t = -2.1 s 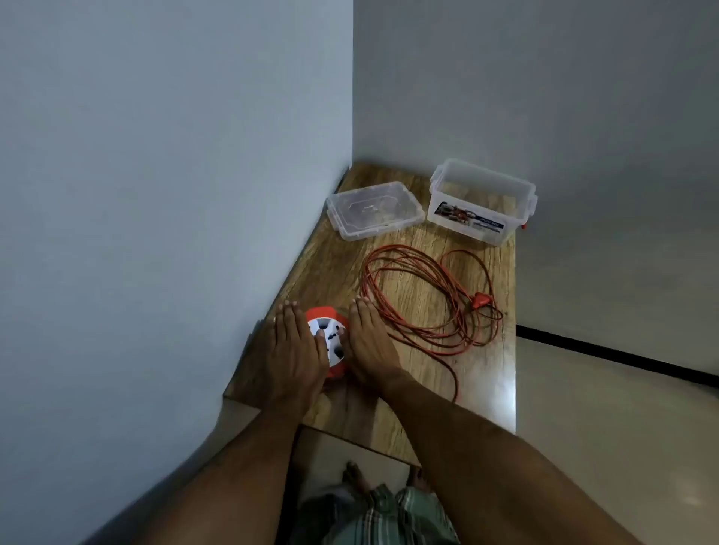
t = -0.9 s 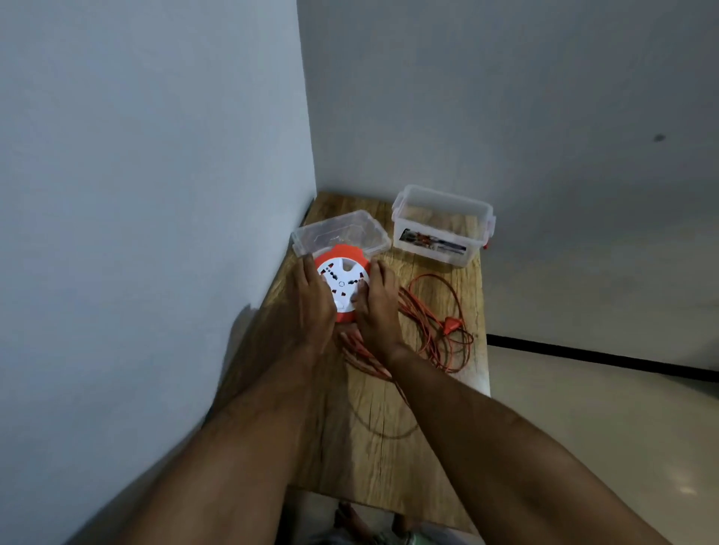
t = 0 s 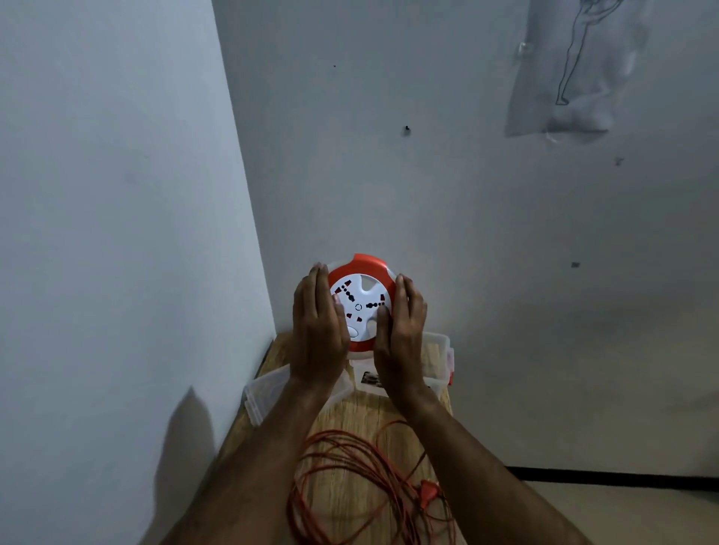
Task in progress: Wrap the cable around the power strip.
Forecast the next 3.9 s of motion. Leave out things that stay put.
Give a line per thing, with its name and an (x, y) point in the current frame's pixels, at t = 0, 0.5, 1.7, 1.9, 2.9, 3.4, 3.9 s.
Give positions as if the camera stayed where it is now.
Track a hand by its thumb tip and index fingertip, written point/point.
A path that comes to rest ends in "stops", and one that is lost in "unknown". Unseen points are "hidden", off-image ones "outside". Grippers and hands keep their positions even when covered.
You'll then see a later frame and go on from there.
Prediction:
red and white round power strip reel with cable: (358, 306) (356, 342) (350, 451) (347, 444) (347, 424) (340, 430) (336, 428)
left hand: (344, 296)/(324, 272) (338, 330)/(326, 305) (326, 430)/(323, 387) (318, 424)/(313, 385) (323, 396)/(317, 367) (311, 392)/(305, 365) (313, 397)/(309, 367)
right hand: (384, 305)/(401, 277) (380, 343)/(399, 318) (383, 463)/(413, 428) (374, 449)/(400, 413) (324, 416)/(369, 397) (349, 447)/(332, 416) (321, 449)/(330, 412)

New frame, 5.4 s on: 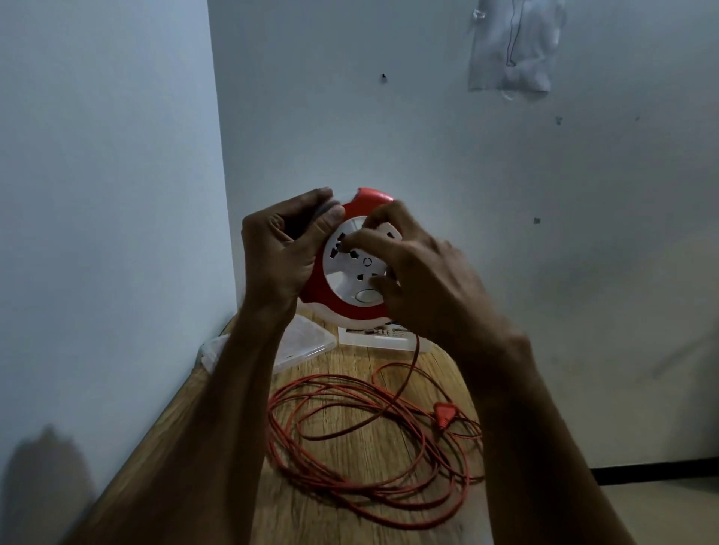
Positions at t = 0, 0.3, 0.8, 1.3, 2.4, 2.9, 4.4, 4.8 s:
red and white round power strip reel with cable: (365, 261) (362, 262) (357, 259) (367, 264) (355, 262) (368, 264) (355, 280) (361, 284)
left hand: (333, 208)/(322, 187) (331, 211)/(321, 190) (328, 207)/(315, 188) (351, 213)/(338, 189) (332, 210)/(321, 191) (346, 211)/(333, 189) (347, 228)/(341, 205) (364, 235)/(356, 211)
right hand: (365, 288)/(347, 238) (365, 306)/(331, 263) (347, 283)/(350, 231) (365, 238)/(379, 248) (351, 294)/(340, 248) (352, 241)/(392, 237) (330, 270)/(360, 249) (361, 264)/(362, 283)

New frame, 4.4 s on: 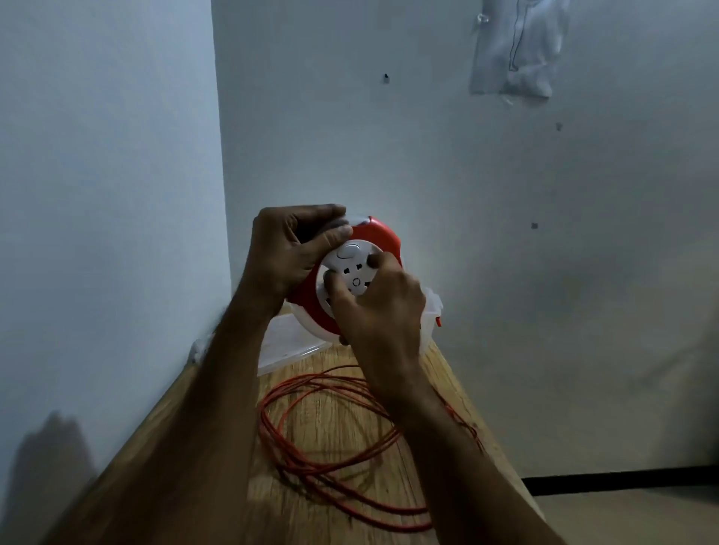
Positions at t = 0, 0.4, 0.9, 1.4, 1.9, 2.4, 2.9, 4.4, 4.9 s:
red and white round power strip reel with cable: (353, 279) (359, 283) (354, 298) (346, 286) (354, 286) (343, 283) (342, 286) (346, 280) (346, 278)
left hand: (346, 226)/(340, 203) (363, 234)/(356, 210) (348, 243)/(350, 225) (340, 231)/(342, 212) (354, 234)/(351, 213) (331, 226)/(332, 208) (334, 234)/(335, 216) (332, 225)/(331, 209) (336, 223)/(333, 207)
right hand: (328, 268)/(358, 247) (359, 262)/(360, 282) (358, 304)/(338, 265) (317, 300)/(335, 245) (354, 266)/(362, 287) (348, 269)/(347, 247) (339, 330)/(324, 294) (352, 317)/(322, 271) (342, 309)/(333, 267)

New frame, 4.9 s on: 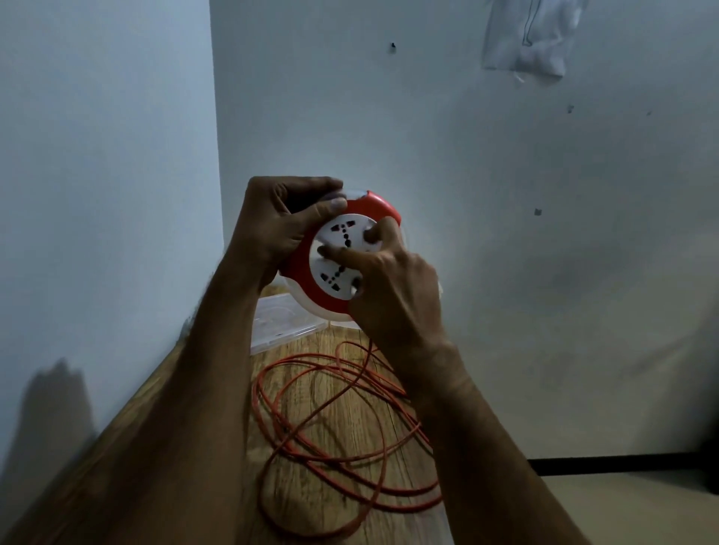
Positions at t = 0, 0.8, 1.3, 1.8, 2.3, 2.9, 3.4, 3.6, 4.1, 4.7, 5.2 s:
red and white round power strip reel with cable: (347, 256) (369, 262) (348, 256) (345, 259) (352, 256) (371, 260) (346, 255) (342, 258) (361, 256) (378, 264) (350, 253)
left hand: (338, 196)/(335, 179) (363, 206)/(357, 186) (335, 200)/(332, 180) (335, 201)/(330, 182) (343, 197)/(339, 179) (367, 205)/(362, 183) (335, 197)/(332, 180) (335, 200)/(332, 182) (354, 200)/(348, 180) (379, 209)/(373, 185) (338, 194)/(335, 177)
right hand: (341, 289)/(333, 244) (379, 244)/(375, 254) (352, 283)/(330, 235) (339, 286)/(316, 244) (326, 263)/(356, 224) (385, 238)/(376, 250) (351, 295)/(322, 244) (341, 297)/(321, 254) (335, 248)/(375, 226) (392, 243)/(378, 271) (348, 281)/(330, 244)

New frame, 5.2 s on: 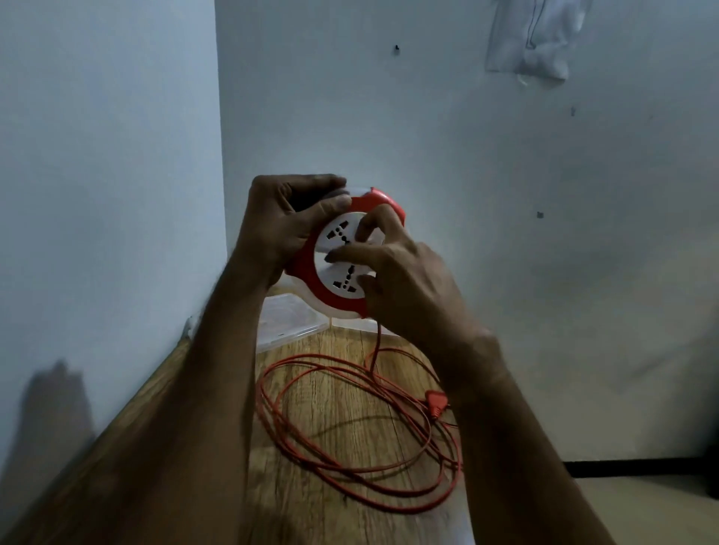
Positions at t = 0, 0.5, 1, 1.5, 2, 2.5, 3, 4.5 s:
red and white round power strip reel with cable: (353, 254) (349, 260) (365, 261) (365, 262) (347, 253) (352, 259) (364, 269) (347, 263)
left hand: (342, 196)/(338, 178) (345, 202)/(341, 183) (373, 206)/(365, 182) (360, 204)/(355, 186) (336, 195)/(331, 176) (350, 201)/(344, 181) (375, 213)/(368, 190) (350, 205)/(344, 184)
right hand: (351, 282)/(333, 245) (344, 293)/(337, 248) (365, 238)/(386, 255) (374, 207)/(370, 214) (343, 291)/(322, 239) (340, 282)/(354, 233) (364, 244)/(372, 270) (338, 287)/(345, 237)

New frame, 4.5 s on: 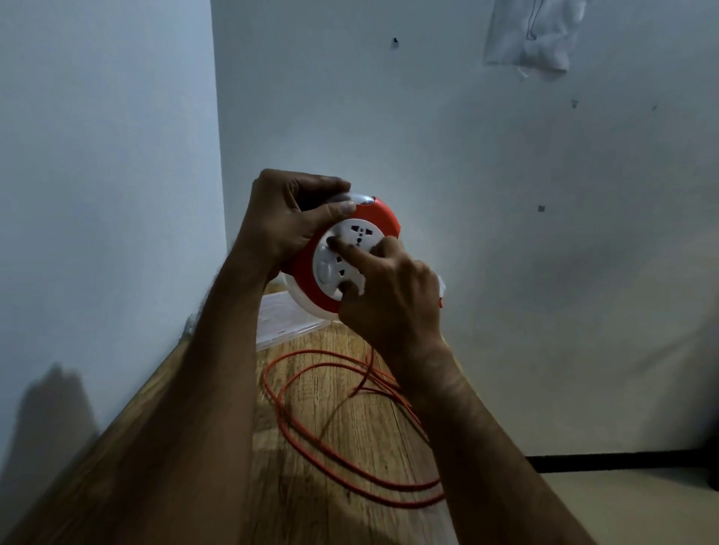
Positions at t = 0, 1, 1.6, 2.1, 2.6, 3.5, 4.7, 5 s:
red and white round power strip reel with cable: (347, 258) (353, 254) (333, 254) (324, 274) (359, 271) (346, 261) (364, 266) (362, 266)
left hand: (349, 200)/(343, 178) (345, 192)/(343, 177) (323, 193)/(321, 177) (335, 218)/(336, 196) (370, 217)/(364, 192) (341, 203)/(338, 184) (379, 211)/(371, 184) (372, 208)/(365, 184)
right hand: (339, 283)/(345, 233) (348, 234)/(361, 223) (345, 298)/(313, 256) (314, 308)/(315, 259) (357, 248)/(372, 265) (355, 295)/(320, 251) (361, 241)/(377, 261) (379, 240)/(355, 261)

